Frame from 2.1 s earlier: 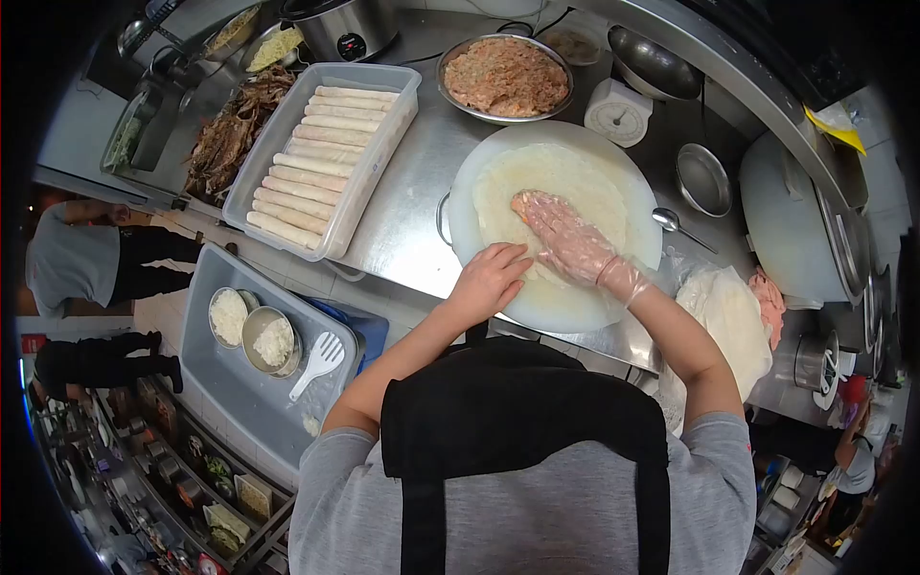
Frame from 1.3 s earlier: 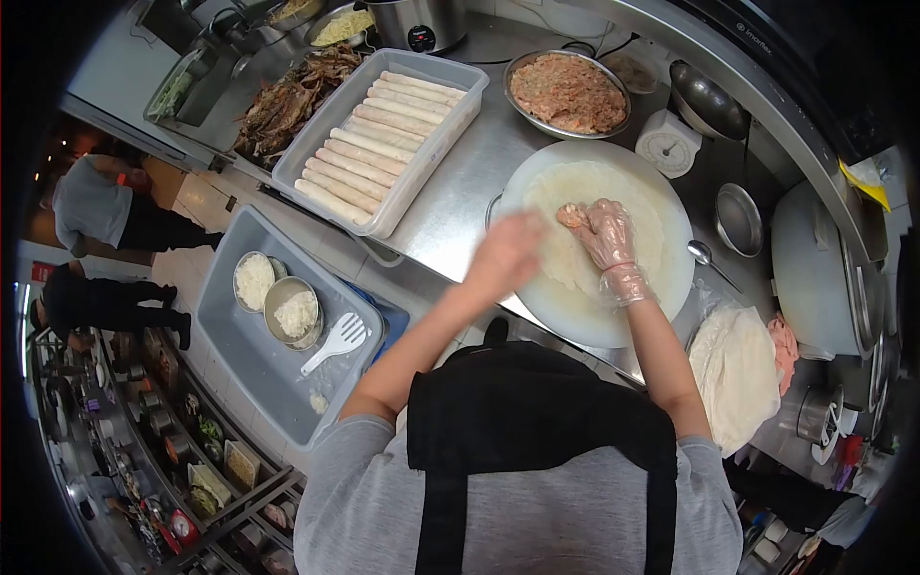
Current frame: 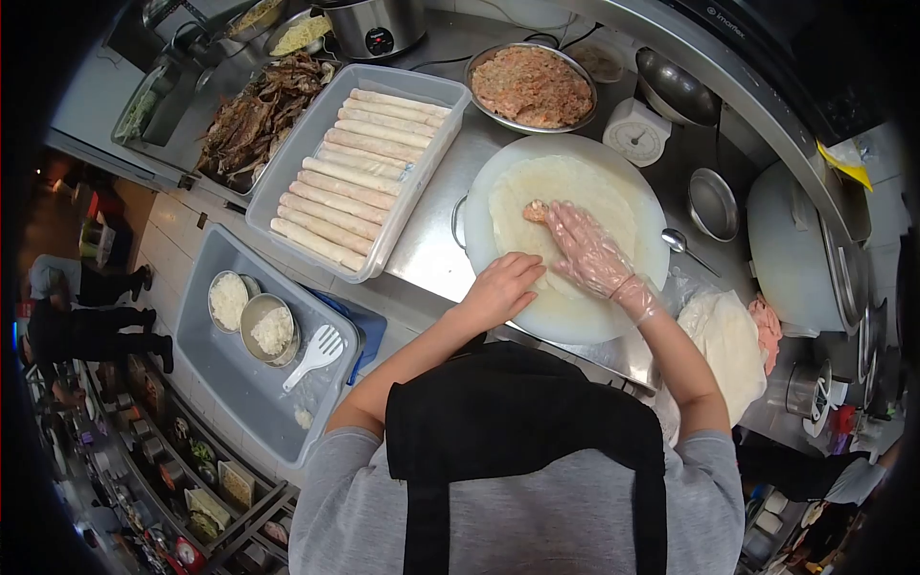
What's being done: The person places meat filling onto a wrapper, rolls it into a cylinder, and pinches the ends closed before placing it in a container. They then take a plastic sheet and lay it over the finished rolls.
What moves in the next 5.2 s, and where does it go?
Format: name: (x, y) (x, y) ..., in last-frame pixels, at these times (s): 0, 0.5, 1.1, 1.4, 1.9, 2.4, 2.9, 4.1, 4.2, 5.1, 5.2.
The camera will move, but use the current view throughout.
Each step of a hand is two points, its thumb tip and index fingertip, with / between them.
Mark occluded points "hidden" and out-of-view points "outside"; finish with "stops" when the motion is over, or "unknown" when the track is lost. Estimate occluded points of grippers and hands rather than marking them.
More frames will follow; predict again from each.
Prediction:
portion of minced meat filling: (545, 216) (549, 223) (542, 212) (581, 222) (581, 222) (581, 222) (581, 222) (581, 222) (581, 222) (565, 220) (563, 219)
white kitchen scale: (637, 134) (637, 134) (637, 134) (637, 134) (654, 146) (695, 186) (695, 184) (695, 184) (691, 182) (686, 163) (686, 163)
metal bowl of minced meat: (530, 88) (530, 88) (530, 88) (530, 88) (530, 88) (530, 88) (530, 88) (587, 92) stops
small shallow metal bowl: (713, 204) (713, 204) (713, 204) (713, 204) (710, 219) (734, 258) stops
left hand: (533, 296)/(543, 268) (531, 295)/(544, 270) (530, 291)/(544, 266) (623, 149)/(617, 118) (676, 144)/(666, 120) (716, 189)/(712, 161) (501, 112)/(468, 93) (531, 168)/(531, 148) (532, 181)/(533, 159) (531, 293)/(545, 272) (529, 292)/(545, 271)
right hand: (558, 257)/(558, 206) (546, 223)/(538, 195) (529, 220)/(543, 195) (659, 215)/(680, 206) (727, 248)/(732, 249) (747, 285)/(748, 289) (761, 299)/(768, 299) (721, 218)/(727, 210) (705, 194)/(713, 193) (563, 252)/(574, 213) (563, 246)/(574, 215)

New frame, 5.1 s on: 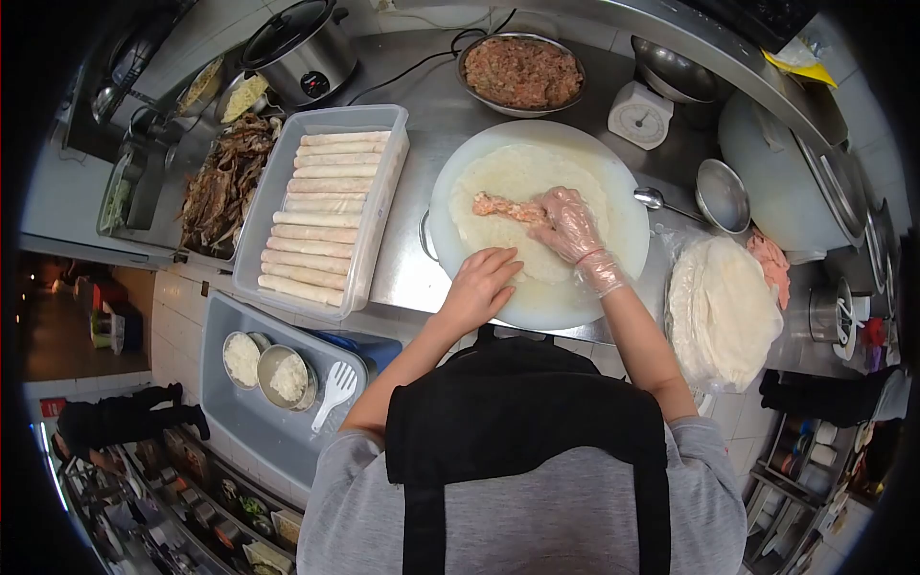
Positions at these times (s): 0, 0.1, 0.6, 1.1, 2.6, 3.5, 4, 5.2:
portion of minced meat filling: (517, 210) (516, 209) (476, 204) (470, 205) (482, 202) (481, 201) (481, 201) (502, 206)
left hand: (510, 288)/(519, 265) (508, 288)/(518, 264) (507, 291)/(517, 265) (475, 270)/(476, 246) (478, 227)/(458, 169) (481, 237)/(444, 166) stops
right hand: (535, 240)/(535, 199) (534, 234)/(536, 200) (489, 217)/(499, 195) (507, 246)/(486, 200) (505, 219)/(509, 206) (507, 218)/(508, 196) (498, 216)/(502, 204) (536, 218)/(537, 198)

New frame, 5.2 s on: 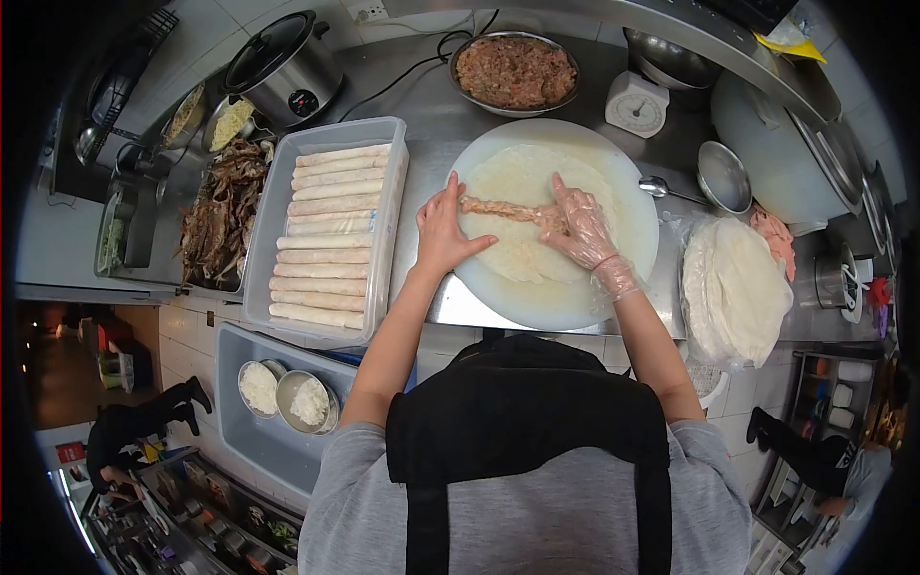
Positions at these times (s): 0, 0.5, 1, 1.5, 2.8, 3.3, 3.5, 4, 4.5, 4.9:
portion of minced meat filling: (517, 213) (522, 212) (528, 213) (536, 213) (543, 216) (543, 217) (537, 216) (488, 210) (466, 209) (536, 216)
right hand: (547, 219)/(547, 198) (536, 222)/(535, 208) (564, 236)/(562, 209) (561, 222)/(554, 201) (582, 236)/(580, 209) (589, 244)/(594, 204) (548, 233)/(552, 204) (502, 218)/(503, 203) (492, 215)/(490, 195) (471, 213)/(471, 193)

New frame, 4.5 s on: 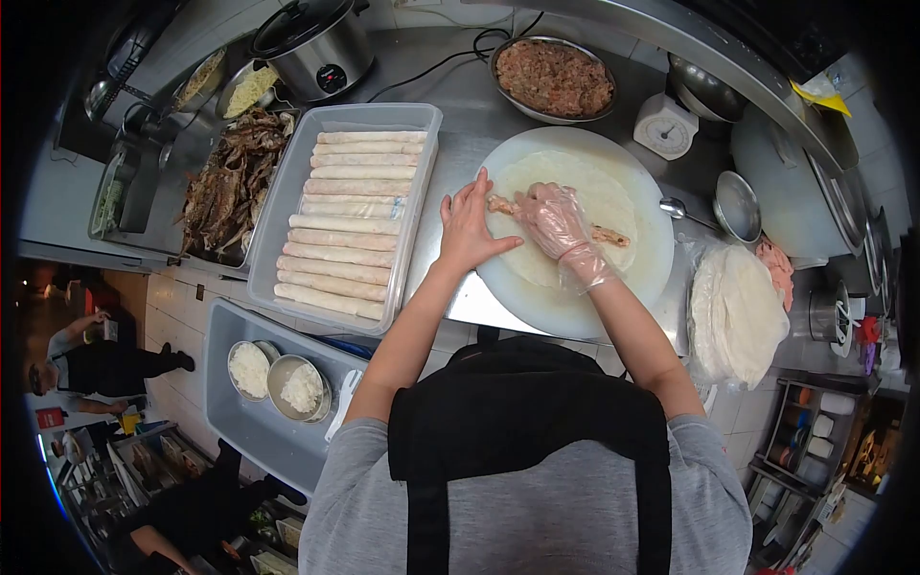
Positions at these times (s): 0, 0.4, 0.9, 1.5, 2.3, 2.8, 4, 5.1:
round thin spring roll wrapper: (561, 221) (561, 221) (561, 221) (561, 221) (562, 219) (577, 190) (565, 203) (559, 208)
portion of minced meat filling: (513, 208) (579, 225) (576, 219) (595, 219) (595, 219) (595, 219) hidden hidden
right hand: (520, 217)/(520, 197) (498, 212)/(501, 192) (581, 235)/(586, 225) (615, 255)/(627, 221) (620, 258)/(632, 220) (625, 201)/(633, 196) (593, 228)/(597, 212) (584, 180)/(597, 183)

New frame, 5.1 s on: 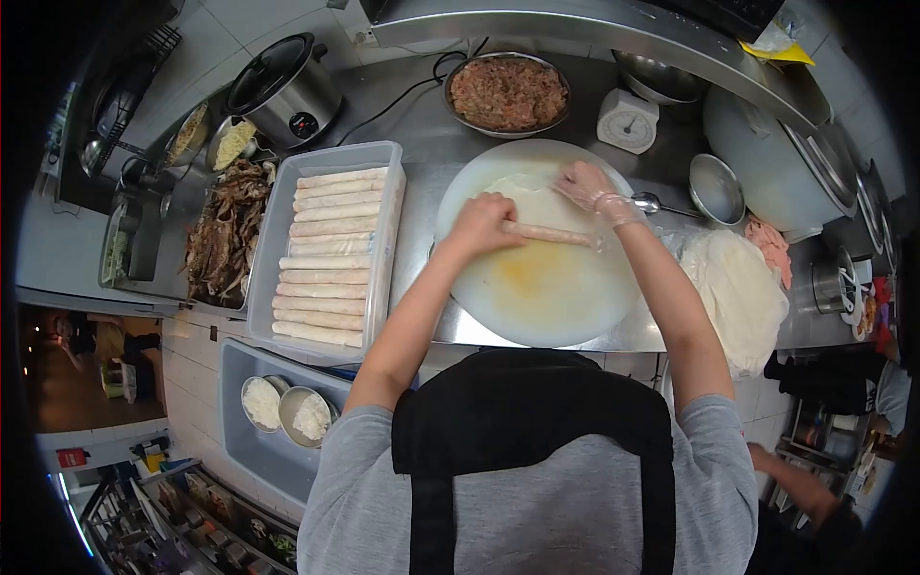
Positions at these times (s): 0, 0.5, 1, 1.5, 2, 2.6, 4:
left hand: (522, 242)/(513, 221) (483, 239)/(477, 222) (501, 241)/(497, 224) (512, 245)/(508, 225) (528, 248)/(522, 227) (550, 252)/(543, 231) (525, 268)/(536, 235)
right hand: (548, 190)/(564, 190) (515, 185)/(524, 184) (514, 185)/(528, 183) (513, 187)/(527, 184) (516, 185)/(528, 184) (563, 246)/(567, 227) (600, 244)/(607, 244)

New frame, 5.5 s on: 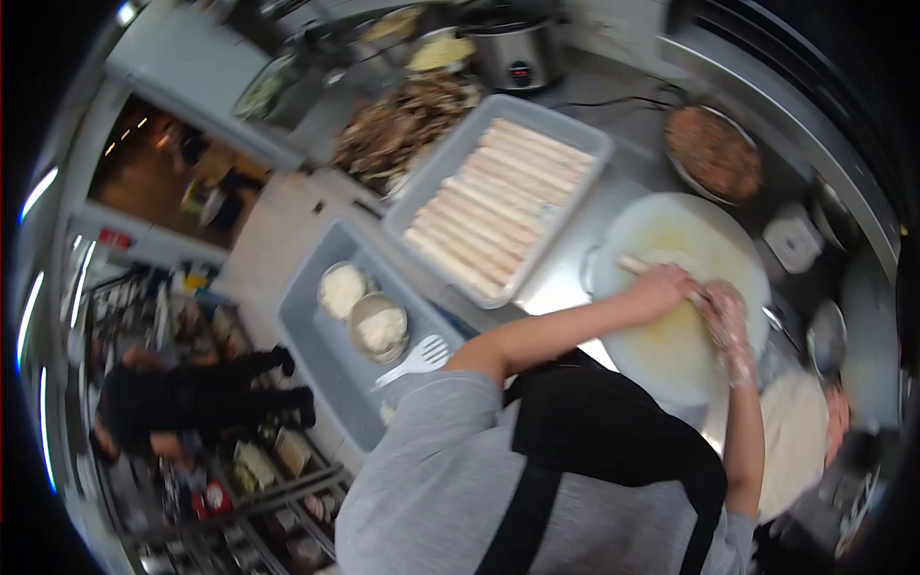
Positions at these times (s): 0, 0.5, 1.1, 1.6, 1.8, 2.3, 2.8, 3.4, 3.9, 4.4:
round thin spring roll wrapper: (676, 285) (674, 275) (673, 280) (673, 279) (663, 295) (659, 302) (668, 309) (671, 315) (670, 314) hidden
left hand: (676, 301)/(691, 286) (676, 300)/(689, 281) (672, 301)/(688, 287) (672, 296)/(687, 287) (665, 312)/(676, 304) (666, 359)/(677, 311) stops
right hand: (700, 300)/(701, 294) (702, 298)/(700, 285) (700, 304)/(699, 291) (696, 306)/(698, 294) (688, 322)/(689, 311) (688, 328)/(692, 317) (714, 356)/(721, 347) (827, 339)/(825, 351) (845, 348)/(848, 340) (817, 345)/(829, 339)

